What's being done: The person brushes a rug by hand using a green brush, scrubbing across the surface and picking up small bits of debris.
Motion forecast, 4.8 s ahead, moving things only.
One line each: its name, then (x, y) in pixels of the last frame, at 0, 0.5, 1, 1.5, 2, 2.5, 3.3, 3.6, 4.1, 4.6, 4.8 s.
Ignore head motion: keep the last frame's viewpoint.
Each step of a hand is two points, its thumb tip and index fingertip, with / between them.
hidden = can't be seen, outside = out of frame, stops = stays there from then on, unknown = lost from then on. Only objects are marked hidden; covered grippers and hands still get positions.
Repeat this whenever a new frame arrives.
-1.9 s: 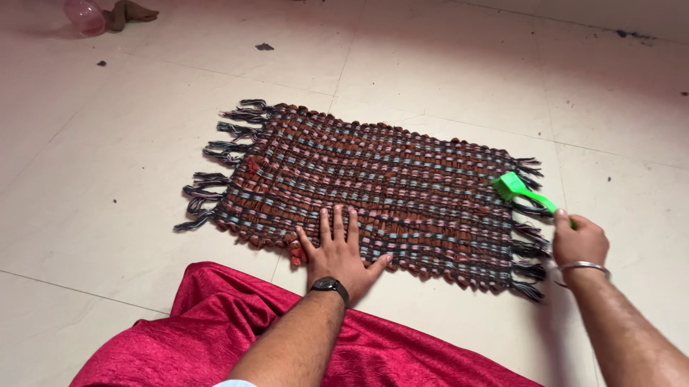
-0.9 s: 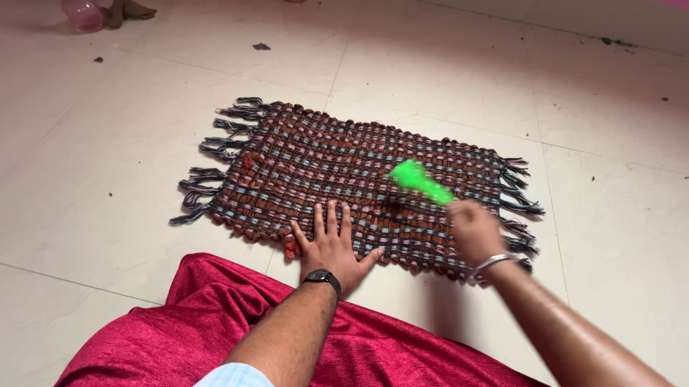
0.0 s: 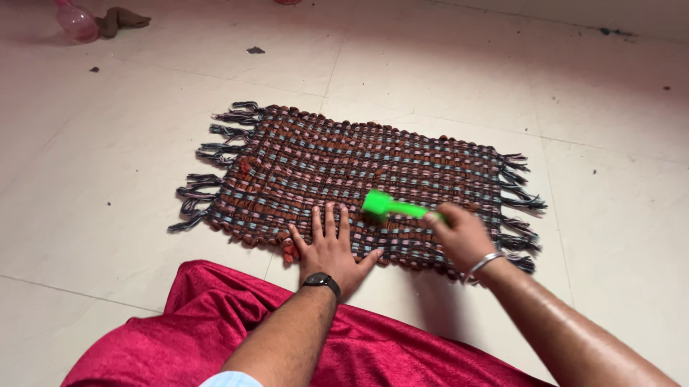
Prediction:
green scrub brush: (398, 207) (544, 219) (411, 210) (479, 175) (520, 229) (398, 223) (493, 192) (410, 247) (501, 176) outside outside
woven fringed rug: (358, 193) (358, 193) (358, 193) (358, 193) (358, 193) (358, 193) (358, 193) (363, 188) (368, 178) (453, 108) (422, 105)
left hand: (378, 251)/(340, 206) (377, 250)/(339, 205) (376, 250)/(340, 206) (378, 251)/(341, 206) (379, 250)/(342, 206) (378, 250)/(341, 205) (350, 262)/(335, 206) (245, 247)/(261, 197) (223, 147)/(233, 146) outside outside
right hand: (438, 215)/(438, 221) (590, 230)/(586, 237) (448, 224)/(451, 221) (511, 199)/(507, 207) (556, 236)/(560, 245) (431, 217)/(443, 229) (504, 211)/(497, 216) (445, 275)/(450, 246) (551, 204)/(556, 192) outside outside

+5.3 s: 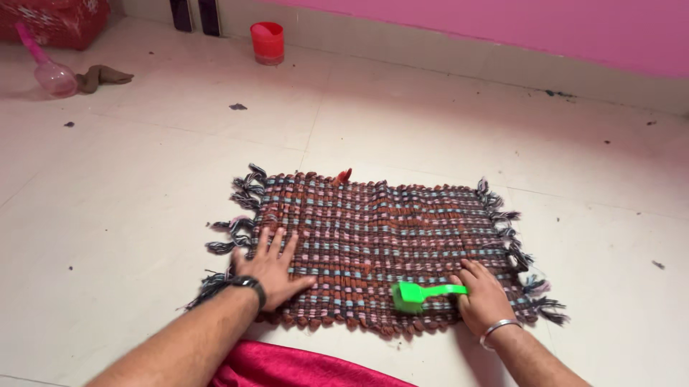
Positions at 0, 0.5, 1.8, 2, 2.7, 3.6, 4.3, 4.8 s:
green scrub brush: (428, 291) (425, 291) (433, 230) (357, 274) (393, 245) (353, 264) (335, 262) (462, 214)
woven fringed rug: (377, 249) (385, 257) (396, 263) stops
left hand: (313, 278)/(295, 233) (301, 285)/(276, 245) (363, 306)/(328, 264) (368, 307)/(324, 267) stops
right hand: (458, 281)/(459, 274) (466, 295)/(459, 268) (439, 253)/(436, 264) (379, 282)/(379, 291) (410, 263)/(409, 265) (382, 286)/(383, 288) (367, 278)/(369, 282) (459, 232)/(460, 240)

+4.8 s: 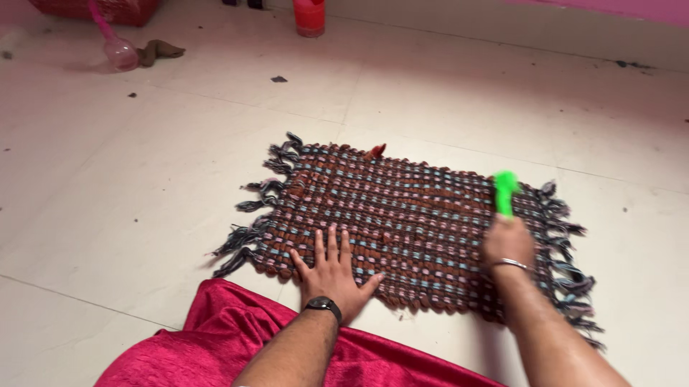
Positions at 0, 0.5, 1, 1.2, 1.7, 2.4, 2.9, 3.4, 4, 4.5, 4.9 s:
green scrub brush: (505, 196) (450, 193) (371, 201) (380, 207) (423, 184) (455, 181) (465, 186) (340, 225) (416, 180) (332, 208) (353, 161)
left hand: (380, 277)/(343, 230) (381, 275)/(342, 229) (381, 275)/(342, 230) (380, 274)/(341, 230) (381, 275)/(341, 229) (381, 276)/(342, 230) (379, 272)/(341, 229) (382, 273)/(335, 229) (370, 262)/(325, 223) (339, 245)/(276, 234) (339, 246)/(276, 236)
right hand: (497, 214)/(498, 225) (474, 215)/(478, 225) (408, 222)/(408, 229) (413, 227)/(415, 233) (435, 211)/(435, 222) (453, 207)/(453, 220) (477, 208)/(482, 214) (382, 235)/(387, 248) (431, 214)/(435, 227) (371, 212)/(377, 217) (376, 177)/(379, 192)

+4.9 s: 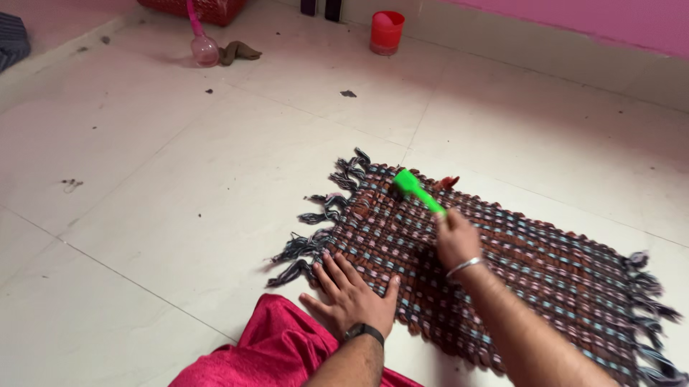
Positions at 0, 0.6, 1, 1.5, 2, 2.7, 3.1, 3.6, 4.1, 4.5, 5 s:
green scrub brush: (418, 192) (400, 180) (393, 192) (401, 196) (379, 202) (399, 166) (382, 231) (443, 148) (400, 180) (438, 145) (387, 189)
right hand: (439, 213)/(439, 229) (429, 186)/(429, 191) (425, 206)/(421, 220) (437, 199)/(433, 205) (420, 207)/(413, 215) (428, 181)/(422, 187) (420, 235)/(414, 243) (458, 163)/(450, 168) (432, 186)/(426, 190) (458, 166)/(449, 168) (425, 192)/(419, 195)

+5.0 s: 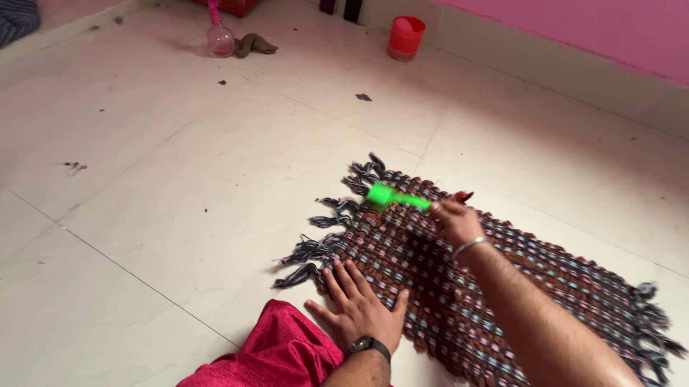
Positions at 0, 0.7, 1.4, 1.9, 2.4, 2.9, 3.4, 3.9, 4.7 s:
green scrub brush: (397, 199) (393, 213) (419, 190) (495, 180) (380, 235) (459, 195) (495, 242) (428, 255) (475, 239)
right hand: (436, 206)/(429, 208) (418, 231)/(415, 234) (437, 213)/(438, 221) (494, 198)/(494, 207) (412, 252)/(420, 263) (468, 230)/(463, 237) (524, 266)/(528, 276) (459, 285)/(465, 292) (496, 274)/(492, 284)

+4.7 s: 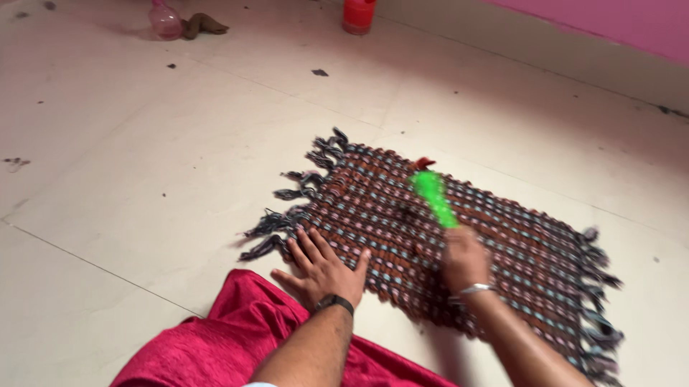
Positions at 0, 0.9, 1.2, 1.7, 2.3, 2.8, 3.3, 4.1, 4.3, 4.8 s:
green scrub brush: (436, 200) (587, 258) (534, 293) (557, 309) (493, 308) (577, 329) (593, 343) (546, 333) (619, 344) (567, 332)
left hand: (368, 252)/(310, 229) (406, 279)/(375, 235) (439, 295)/(415, 249) (451, 323)/(427, 271) (463, 356)/(451, 301) (464, 359)/(452, 307) (448, 361)/(449, 308) (448, 374)/(454, 317) (452, 375)/(455, 316) (449, 369)/(454, 316)
right hand: (456, 230)/(455, 241) (599, 287)/(591, 291) (560, 319)/(546, 327) (605, 327)/(604, 329) (530, 317)/(531, 318) (625, 329)/(629, 338) (639, 353)/(646, 354) (596, 353)/(596, 355) (664, 351)/(670, 358) (615, 351)/(622, 355)

